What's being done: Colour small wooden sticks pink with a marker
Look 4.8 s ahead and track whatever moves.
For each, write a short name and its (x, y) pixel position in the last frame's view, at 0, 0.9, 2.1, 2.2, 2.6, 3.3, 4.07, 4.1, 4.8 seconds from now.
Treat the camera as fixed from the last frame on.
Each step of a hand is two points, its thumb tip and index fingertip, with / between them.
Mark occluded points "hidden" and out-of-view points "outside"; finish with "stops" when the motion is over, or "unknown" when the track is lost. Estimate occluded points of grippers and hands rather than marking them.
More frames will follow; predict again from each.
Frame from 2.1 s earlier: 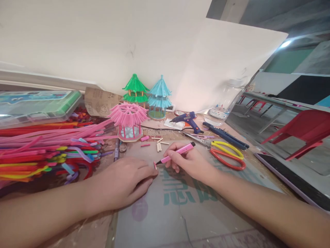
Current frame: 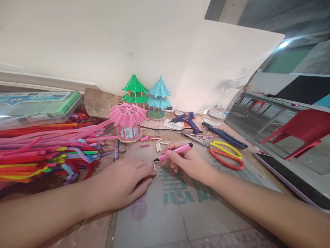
pink marker: (174, 152) (174, 154) (173, 153) (173, 153) (173, 153) (174, 154) (174, 155) (174, 154) (184, 145)
small wooden stick: (154, 166) (154, 166) (153, 167) (153, 167) (153, 166) (153, 167) (153, 165) (154, 171) (161, 165)
left hand: (149, 177)/(154, 179) (149, 177)/(154, 177) (150, 178)/(157, 177) (150, 178)/(156, 177) (149, 178)/(155, 178) (149, 178)/(155, 178) (148, 179)/(155, 176) (149, 179)/(154, 172) (154, 162)/(155, 159)
right hand: (162, 153)/(164, 157) (162, 154)/(164, 159) (161, 154)/(163, 157) (161, 153)/(162, 158) (161, 154)/(163, 158) (161, 154)/(163, 159) (161, 155)/(164, 160) (160, 155)/(164, 160) (174, 138)/(170, 148)

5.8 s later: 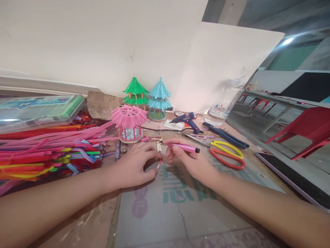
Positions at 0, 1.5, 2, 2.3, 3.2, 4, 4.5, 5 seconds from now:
pink marker: (183, 147) (176, 151) (177, 151) (176, 152) stops
left hand: (156, 169)/(163, 162) (157, 163)/(158, 161) (156, 159)/(159, 159) (155, 158)/(159, 158) (156, 158)/(158, 161) (153, 158)/(157, 162) stops
right hand: (171, 145)/(164, 147) (164, 154)/(167, 158) (165, 154)/(167, 159) (164, 154)/(167, 159) (164, 156)/(166, 161) (164, 154)/(166, 159) (162, 154)/(165, 158) (161, 155)/(164, 159)

